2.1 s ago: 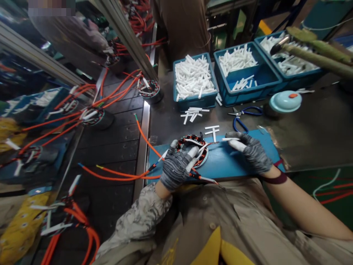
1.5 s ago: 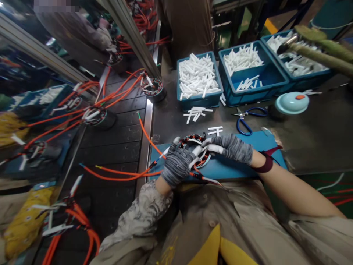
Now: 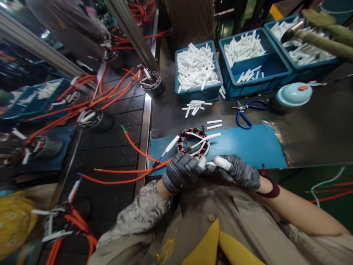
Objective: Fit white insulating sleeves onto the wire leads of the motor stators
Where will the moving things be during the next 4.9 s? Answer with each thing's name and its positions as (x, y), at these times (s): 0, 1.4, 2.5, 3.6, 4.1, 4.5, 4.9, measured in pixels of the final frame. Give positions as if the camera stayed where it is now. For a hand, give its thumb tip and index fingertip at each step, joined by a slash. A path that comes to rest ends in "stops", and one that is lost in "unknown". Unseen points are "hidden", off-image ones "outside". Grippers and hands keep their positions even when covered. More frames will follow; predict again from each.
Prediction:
motor stator with orange leads: (193, 144) (69, 177) hidden (56, 244) stops
motor stator with orange leads: (92, 119) (92, 119) (141, 142) (209, 157) (208, 157) (208, 155) (209, 153)
left hand: (202, 165)/(206, 161) (105, 149)/(73, 155) (153, 147)/(147, 144) (199, 138)/(205, 130) (198, 137)/(196, 138) (198, 141)/(194, 141) (203, 144)/(196, 141)
right hand: (215, 159)/(217, 178) (236, 149)/(232, 144) (233, 146)/(228, 143) (219, 137)/(208, 132) (205, 136)/(203, 143) (199, 142)/(201, 147) (216, 140)/(211, 140)

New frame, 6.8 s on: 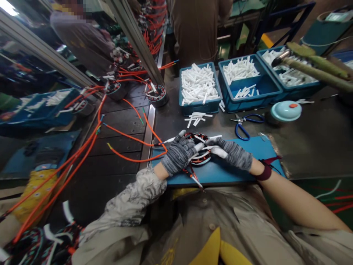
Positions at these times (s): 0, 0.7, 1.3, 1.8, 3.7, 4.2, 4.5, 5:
motor stator with orange leads: (196, 149) (200, 150) (199, 150) (200, 150) (78, 187) (42, 207) stops
white insulating sleeve: (210, 148) (219, 147) (220, 147) (220, 147) hidden hidden hidden hidden
white insulating sleeve: (216, 137) (235, 135) (222, 169) (212, 169) (106, 168) (73, 192) stops
left hand: (196, 152)/(202, 148) (198, 168)/(196, 162) (199, 172)/(197, 166) (201, 173)/(199, 165) (119, 168)/(102, 160) (182, 134)/(183, 133) stops
right hand: (212, 146)/(205, 141) (232, 140)/(229, 134) (222, 173)/(216, 167) (219, 169)/(216, 163) (232, 164)/(227, 159) (232, 164)/(228, 158) (233, 165)/(229, 159) (234, 166)/(232, 158)

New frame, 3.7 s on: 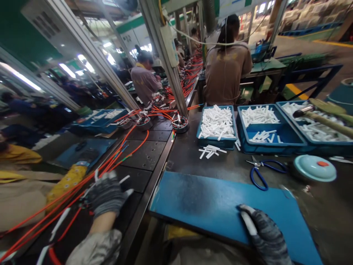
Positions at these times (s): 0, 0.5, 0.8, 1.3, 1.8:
motor stator with orange leads: (101, 191) (74, 201) stops
white insulating sleeve: (124, 180) (98, 196) stops
left hand: (132, 181)/(123, 170) (195, 163)/(196, 162) stops

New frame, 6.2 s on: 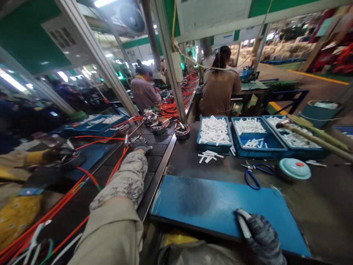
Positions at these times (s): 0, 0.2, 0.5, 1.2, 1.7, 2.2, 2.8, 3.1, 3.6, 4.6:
motor stator with orange leads: hidden (139, 147) (149, 161) (203, 196) (204, 199) (202, 196) (201, 199) (201, 199) (200, 202) (199, 186)
right hand: (248, 220)/(238, 214) (249, 220)/(239, 213) (243, 220)/(237, 211) (245, 208)/(240, 200) (229, 190)/(223, 183) (211, 182)/(204, 180) (198, 185)/(195, 187) (198, 184)/(195, 181) (198, 188)/(201, 190) (211, 162)/(206, 157)

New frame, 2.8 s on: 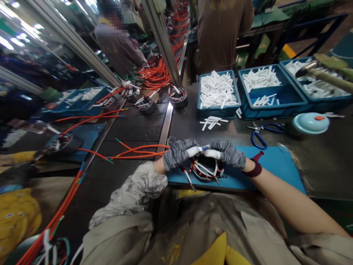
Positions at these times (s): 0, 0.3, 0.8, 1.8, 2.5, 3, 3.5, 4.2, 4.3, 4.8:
motor stator with orange leads: (207, 165) (207, 165) (206, 166) (203, 153) (205, 155) stops
white insulating sleeve: hidden hidden hidden (210, 123) (235, 142) (225, 146) (215, 150) (226, 153) stops
white insulating sleeve: hidden hidden hidden hidden hidden hidden hidden (241, 164) (241, 170) (214, 181)
left hand: (198, 148)/(199, 152) (200, 149)/(198, 155) (200, 152)/(197, 151) (200, 152)/(202, 142) (201, 161)/(205, 155) (197, 163)/(204, 160) (201, 162)/(208, 157) (203, 174)/(206, 168) (202, 173)/(206, 168) (203, 183)/(206, 175)
right hand: (203, 153)/(199, 154) (203, 152)/(199, 149) (202, 155)/(205, 156) (213, 127)/(207, 123) (233, 143)/(232, 138) (224, 154)/(217, 148) (217, 150)/(210, 149) (234, 164)/(234, 161) (234, 170)/(233, 167) (223, 183)/(215, 182)

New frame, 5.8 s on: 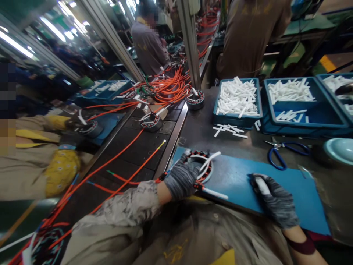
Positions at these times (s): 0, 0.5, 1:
motor stator with orange leads: (197, 167) (127, 158) (117, 148)
white insulating sleeve: (217, 194) (146, 154) (135, 142)
left hand: (202, 182)/(203, 168) (143, 164)/(131, 152) (159, 132)/(153, 125)

